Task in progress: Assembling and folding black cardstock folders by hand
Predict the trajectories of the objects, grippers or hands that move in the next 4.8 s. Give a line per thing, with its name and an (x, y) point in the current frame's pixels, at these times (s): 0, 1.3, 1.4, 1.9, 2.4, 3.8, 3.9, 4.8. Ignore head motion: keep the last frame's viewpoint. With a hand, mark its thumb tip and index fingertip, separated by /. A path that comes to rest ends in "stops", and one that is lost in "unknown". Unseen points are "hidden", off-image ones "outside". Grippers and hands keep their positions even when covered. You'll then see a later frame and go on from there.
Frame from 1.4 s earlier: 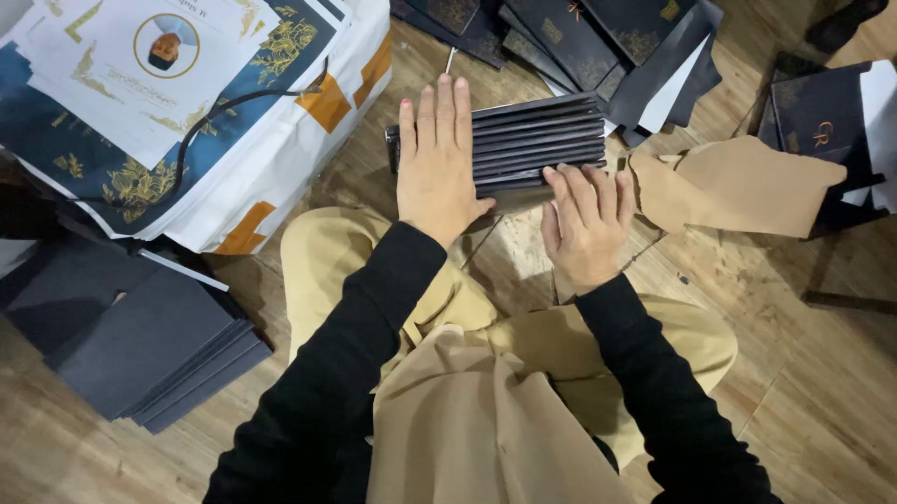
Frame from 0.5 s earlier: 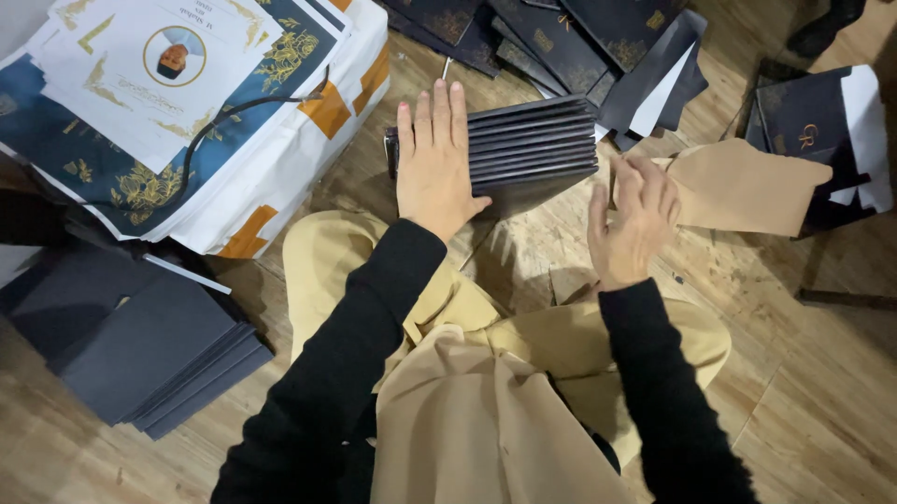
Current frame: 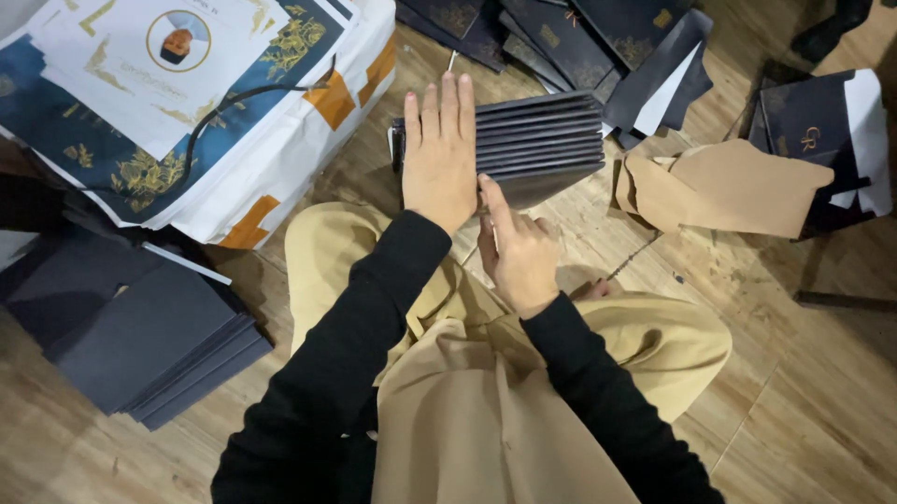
left hand: (466, 157)/(463, 77) (494, 200)/(465, 80) (494, 200)/(466, 79) (491, 200)/(467, 81) (472, 170)/(467, 81) (496, 203)/(468, 85) (488, 206)/(469, 87) (487, 202)/(464, 84)
right hand: (491, 220)/(489, 178) (595, 208)/(603, 168) (595, 205)/(603, 167) (540, 203)/(570, 159) (498, 218)/(492, 160) (592, 231)/(600, 183) (592, 251)/(628, 203) (522, 217)/(519, 150)

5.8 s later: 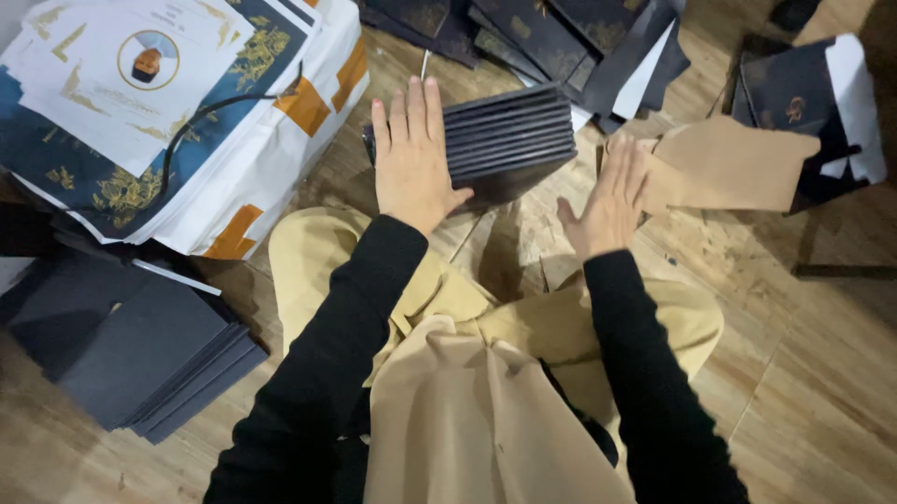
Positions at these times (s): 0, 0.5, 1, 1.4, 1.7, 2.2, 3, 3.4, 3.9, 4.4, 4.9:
stack of folded black folders: (474, 146) (473, 143) (474, 147) (476, 147) (475, 144) (474, 139) (476, 140) (484, 144) (489, 170) (535, 148) (465, 168)
left hand: (469, 196)/(429, 79) (440, 161)/(432, 85) (468, 201)/(434, 86) (467, 199)/(433, 82) (467, 200)/(432, 81) (462, 195)/(430, 74) (464, 195)/(434, 79) (467, 200)/(443, 104) (475, 213)/(456, 131) (480, 204)/(457, 122) (476, 201)/(443, 48)
right hand: (563, 202)/(622, 138) (471, 161)/(453, 110) (532, 161)/(501, 103) (548, 152)/(528, 92) (565, 160)/(548, 84) (548, 207)/(596, 97) (513, 187)/(489, 110) (561, 208)/(605, 105) (524, 214)/(532, 147) (562, 182)/(577, 90) (476, 207)/(475, 119)

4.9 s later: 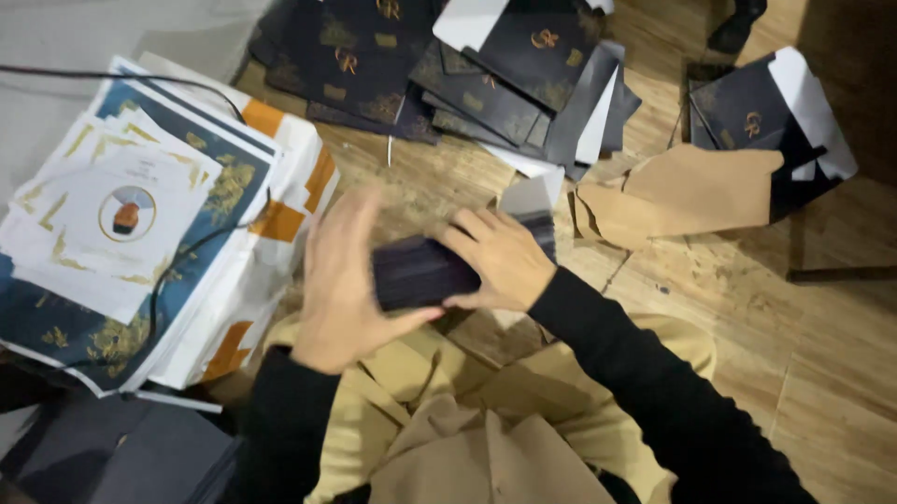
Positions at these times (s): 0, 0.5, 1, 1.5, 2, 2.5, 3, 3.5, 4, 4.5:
stack of folded black folders: (428, 272) (464, 254) (455, 295) outside outside outside outside outside outside outside
left hand: (439, 312)/(379, 192) (445, 304)/(438, 225) (433, 338)/(443, 263) (545, 455)/(587, 404) outside outside outside outside outside outside
right hand: (445, 304)/(427, 228) (507, 302)/(541, 207) (504, 292)/(507, 251) outside unknown

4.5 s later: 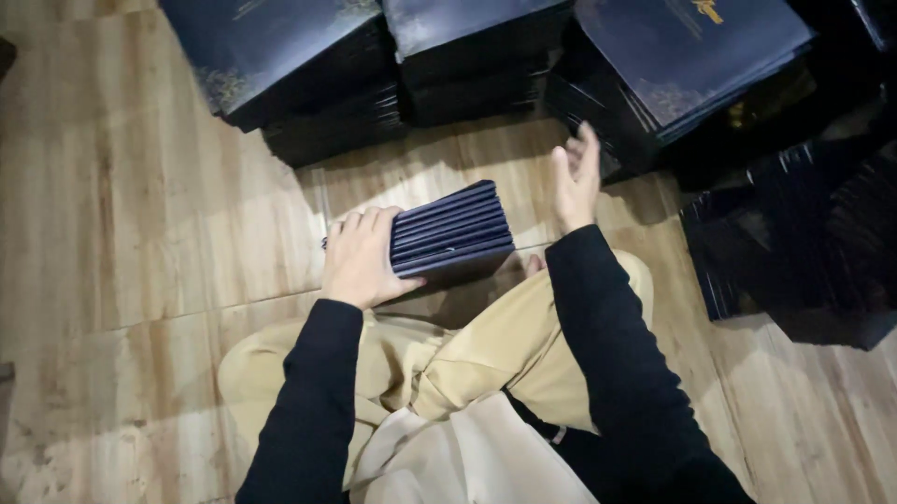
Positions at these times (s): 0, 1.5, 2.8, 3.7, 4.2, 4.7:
stack of folded black folders: (423, 238) (419, 238) (412, 253) (426, 257) (422, 259) (418, 255)
left hand: (422, 288)/(400, 213) (410, 284)/(393, 211) (377, 305)/(329, 239) (385, 315)/(350, 270) (381, 312)/(352, 271) (366, 305)/(345, 256)
right hand: (559, 151)/(586, 123) (417, 183)/(418, 180) (477, 274)/(475, 200) (480, 295)/(485, 214) (476, 293)/(483, 218) (478, 289)/(482, 209)

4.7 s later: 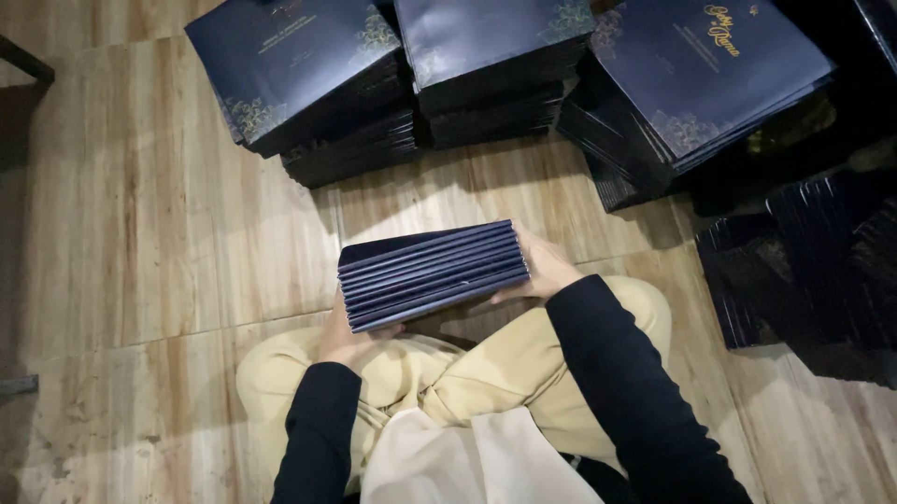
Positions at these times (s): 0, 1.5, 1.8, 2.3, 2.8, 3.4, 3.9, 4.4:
stack of folded black folders: (432, 276) (428, 241) (298, 113) outside outside outside stops
left hand: (379, 325)/(359, 276) (360, 294)/(318, 215) outside outside (236, 12)/(224, 40) outside/(215, 36) (147, 53)/(184, 82) (397, 353)/(387, 342)
right hand: (490, 312)/(496, 232) (469, 282)/(490, 241) (402, 146)/(410, 134) outside/(368, 38) outside/(362, 45) (468, 167)/(465, 183) (506, 253)/(510, 261) (391, 363)/(397, 365)

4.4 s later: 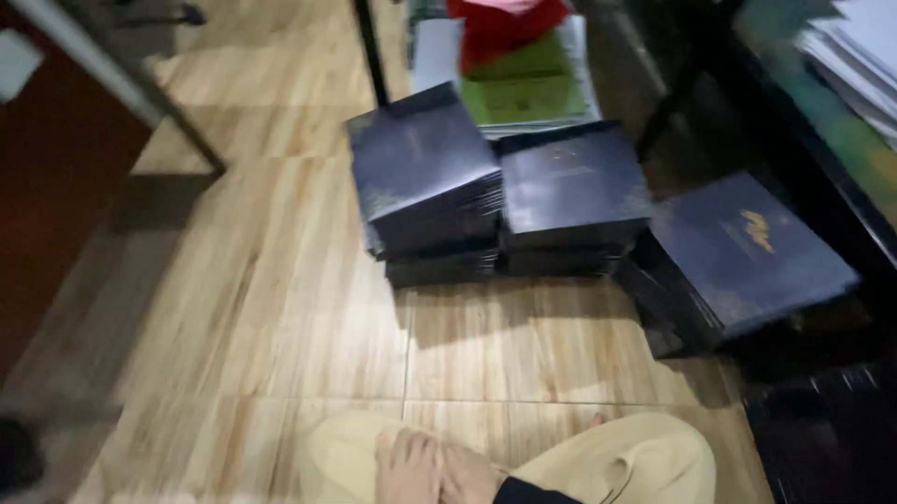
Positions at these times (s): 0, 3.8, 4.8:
left hand: (439, 459)/(431, 446) outside outside
right hand: (430, 469)/(434, 472) outside outside

